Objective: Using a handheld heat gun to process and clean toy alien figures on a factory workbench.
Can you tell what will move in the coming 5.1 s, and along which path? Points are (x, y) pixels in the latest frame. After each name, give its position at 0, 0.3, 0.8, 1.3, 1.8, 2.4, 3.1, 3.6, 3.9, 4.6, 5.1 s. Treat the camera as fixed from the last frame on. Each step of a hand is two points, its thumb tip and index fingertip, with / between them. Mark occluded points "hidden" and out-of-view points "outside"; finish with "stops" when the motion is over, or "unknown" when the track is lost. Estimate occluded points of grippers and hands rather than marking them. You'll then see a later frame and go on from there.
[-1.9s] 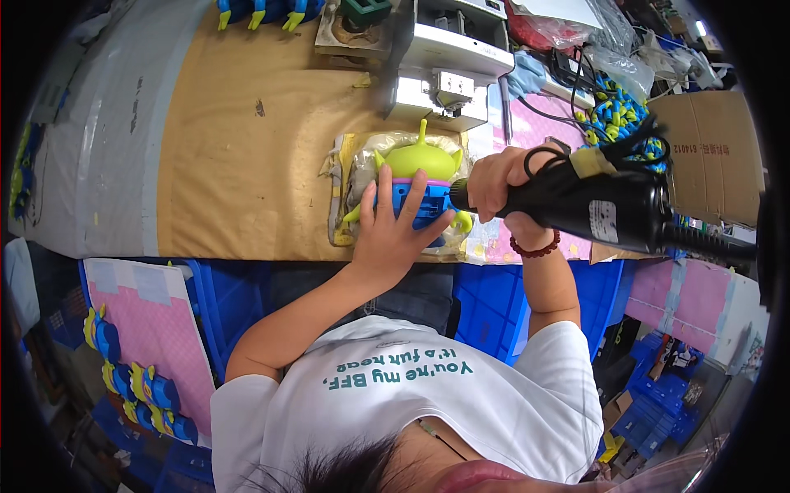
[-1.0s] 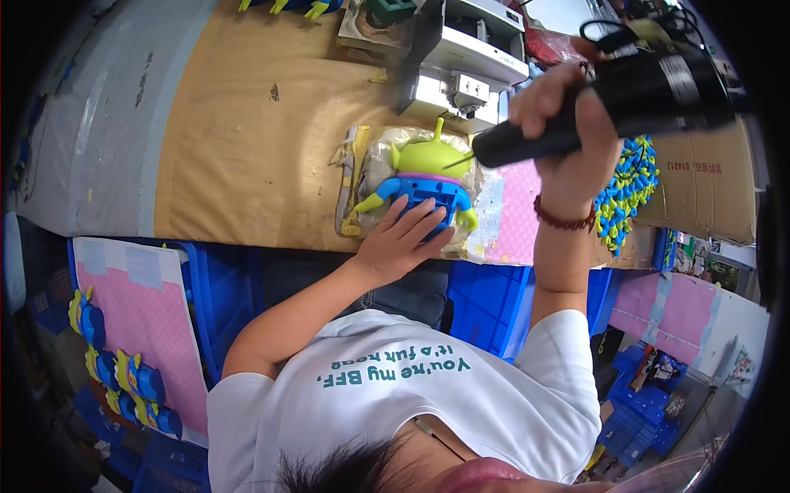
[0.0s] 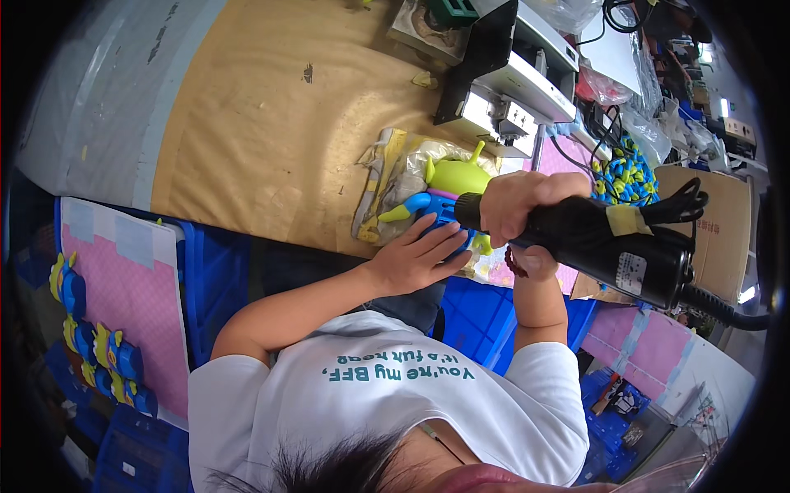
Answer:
black corded electric screwdriver: (586, 238) (587, 238) (585, 240) (673, 178) (642, 150) (614, 316) (583, 335) (671, 207) (604, 92) (597, 301) (612, 322)
left hand: (447, 268)/(461, 256) (447, 268)/(463, 257) (448, 269)/(462, 257) (435, 252)/(464, 228) (427, 253)/(450, 197) (424, 251)/(450, 197) (418, 251)/(447, 198) (404, 251)/(437, 197) (395, 249)/(423, 197) (402, 247)/(423, 196) (429, 260)/(431, 238)
right hand: (515, 261)/(545, 203) (514, 275)/(549, 202) (521, 272)/(547, 190) (650, 144)/(648, 125) (615, 132)/(601, 127) (574, 332)/(608, 246) (518, 349)/(545, 311) (647, 190)/(656, 143) (569, 77)/(566, 70) (525, 328)/(561, 229) (526, 341)/(581, 244)

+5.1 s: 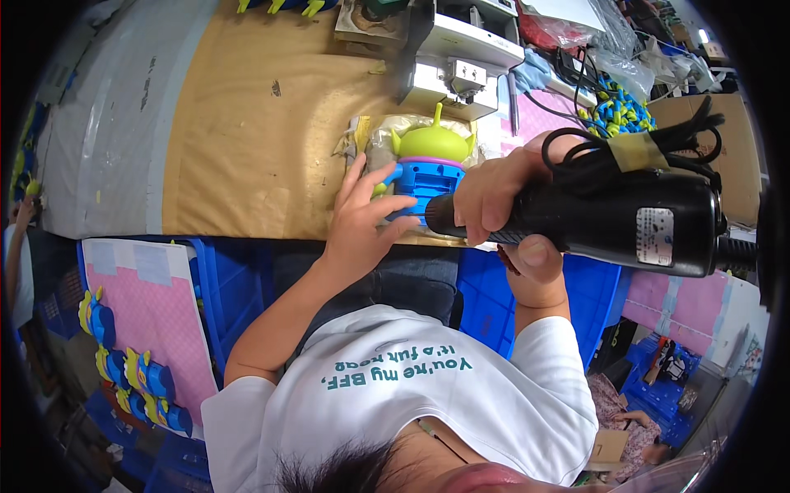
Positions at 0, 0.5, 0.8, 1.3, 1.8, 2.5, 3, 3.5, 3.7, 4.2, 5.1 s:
black corded electric screwdriver: (586, 216) (595, 230) (591, 228) (592, 232) (572, 222) (527, 262) (662, 210) (582, 185) (584, 190) (573, 182) (561, 178)
green and blue toy alien: (430, 168) (430, 168) (430, 168) (430, 168) (430, 168) (430, 168) (430, 182) (186, 5) outside stops
left hand: (414, 227)/(410, 204) (403, 221)/(404, 215) (400, 220)/(402, 213) (401, 220)/(400, 218) (397, 232)/(395, 168) (396, 230)/(392, 171) (407, 185)/(382, 191) (189, 28)/(177, 35) (217, 7)/(204, 10) (279, 58)/(266, 29) (95, 320)/(93, 334)
right hand: (491, 260)/(513, 137) (500, 267)/(523, 151) (492, 265)/(517, 148) (490, 268)/(520, 151) (477, 257)/(496, 146) (442, 283)/(451, 237) (689, 237)/(684, 171) (586, 178)/(580, 158) (589, 184)/(583, 164) (578, 174)/(569, 152) (570, 161)/(558, 146)

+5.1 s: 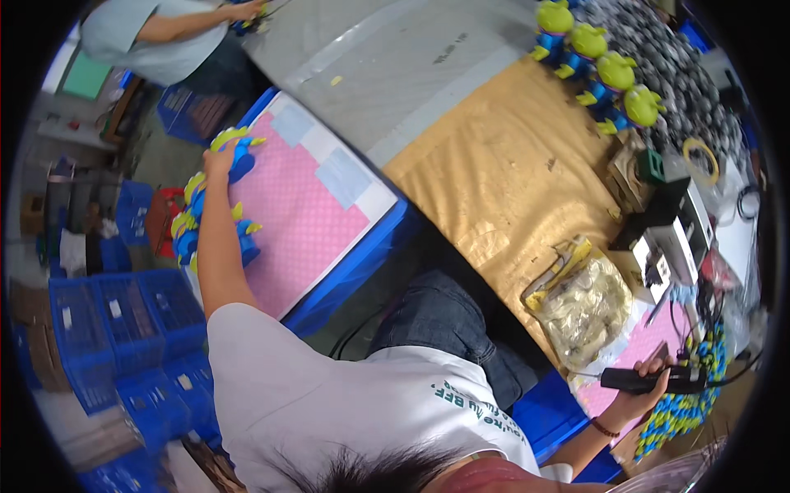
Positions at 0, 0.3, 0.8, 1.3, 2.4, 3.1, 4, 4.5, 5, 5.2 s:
black corded electric screwdriver: (654, 380) (654, 388) (725, 360) (724, 272) (700, 379) (675, 384) (718, 296) (708, 344) (677, 351) (676, 348)
green and blue toy alien: (235, 155) (233, 148) (302, 106) (600, 314) (592, 308) stops
left hand: (229, 148)/(214, 153) (248, 139)/(234, 140) (276, 146)/(317, 103) (594, 317)/(599, 324) (572, 339)/(597, 346) (575, 346)/(598, 346) (545, 330)/(568, 282) (555, 335)/(576, 286) stops
right hand: (668, 373)/(669, 357) (660, 382)/(668, 366) (720, 341)/(736, 323) (710, 245)/(711, 244) (681, 381)/(703, 335) (639, 377)/(665, 352) (712, 268)/(709, 265) (677, 333)/(707, 278) (627, 340)/(664, 298) (627, 336)/(659, 299)

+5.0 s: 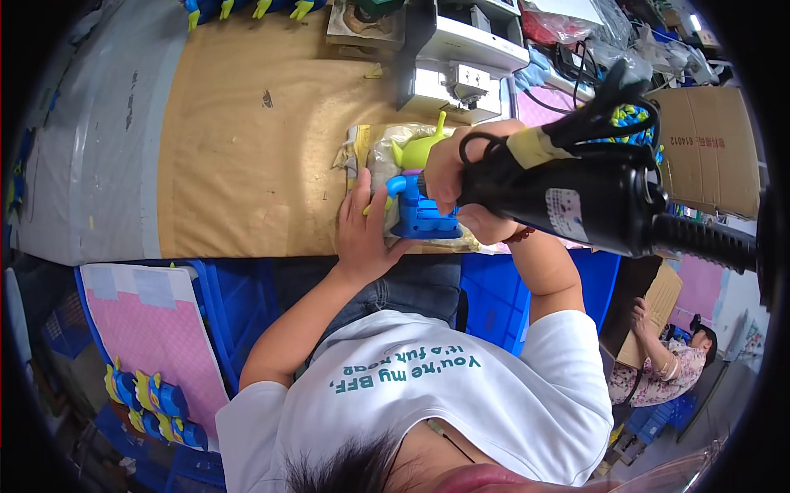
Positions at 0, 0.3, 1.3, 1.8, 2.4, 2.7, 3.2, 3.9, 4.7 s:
black corded electric screwdriver: (549, 191) (542, 187) (643, 112) (546, 62) (614, 233) (586, 264) (586, 281) (532, 45) (573, 207)
right hand: (452, 231)/(455, 143) (447, 229)/(454, 146) (606, 96)/(598, 56) (516, 30)/(517, 38) (570, 265)/(567, 167) (520, 298)/(529, 251) (523, 296)/(542, 260) (503, 15)/(503, 22) (483, 249)/(504, 165)

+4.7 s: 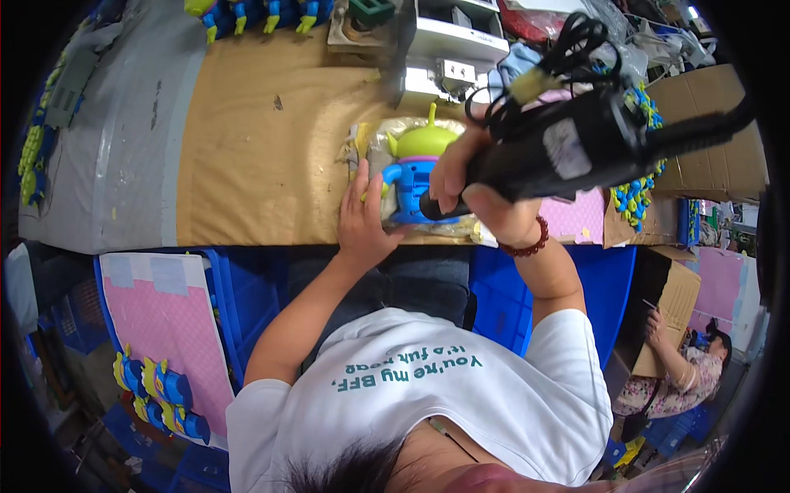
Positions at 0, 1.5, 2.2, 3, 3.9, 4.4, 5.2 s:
black corded electric screwdriver: (537, 158) (575, 163) (553, 141) (559, 165) (565, 23) (535, 34) (595, 135)
green and blue toy alien: (425, 166) (189, 126) (183, 27) stops
green and blue toy alien: (128, 372) (128, 372) (128, 372) (136, 370) (418, 175) (427, 168) (427, 168)
left hand: (411, 223)/(378, 177) (165, 157)/(180, 145) (182, 66)/(167, 67) (134, 355)/(121, 358) (381, 201)/(434, 181) (424, 276)/(434, 255) (437, 211)/(466, 192)
right hand: (453, 207)/(462, 126) (588, 154)/(571, 133) (566, 129)/(552, 116) (573, 142)/(555, 128) (517, 13)/(519, 0) (505, 20)/(501, 10) (585, 164)/(561, 71)

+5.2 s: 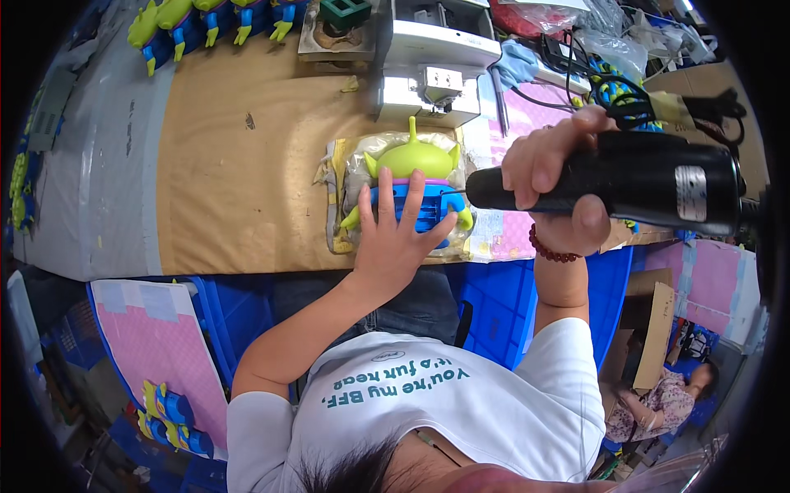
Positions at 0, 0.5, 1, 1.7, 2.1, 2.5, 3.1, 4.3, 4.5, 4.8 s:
black corded electric screwdriver: (611, 182) (560, 197) (548, 168) (586, 117) (493, 29) (569, 140) (501, 163) (597, 101) (520, 25) (546, 46)
left hand: (425, 230)/(456, 212) (432, 237)/(455, 212) (441, 240)/(457, 218) (434, 248)/(449, 223) (431, 248)/(445, 233) (433, 249)/(445, 229) (434, 257)/(444, 233) (410, 239)/(430, 204) (407, 244)/(423, 196) (406, 243)/(418, 197)
right hand: (595, 222)/(572, 92) (515, 246)/(516, 157) (531, 243)/(518, 146) (558, 129)/(547, 72) (460, 6)/(459, 20) (521, 135)/(496, 46) (418, 209)/(423, 128) (531, 88)/(529, 67) (478, 10)/(476, 17) (498, 35)/(498, 26)

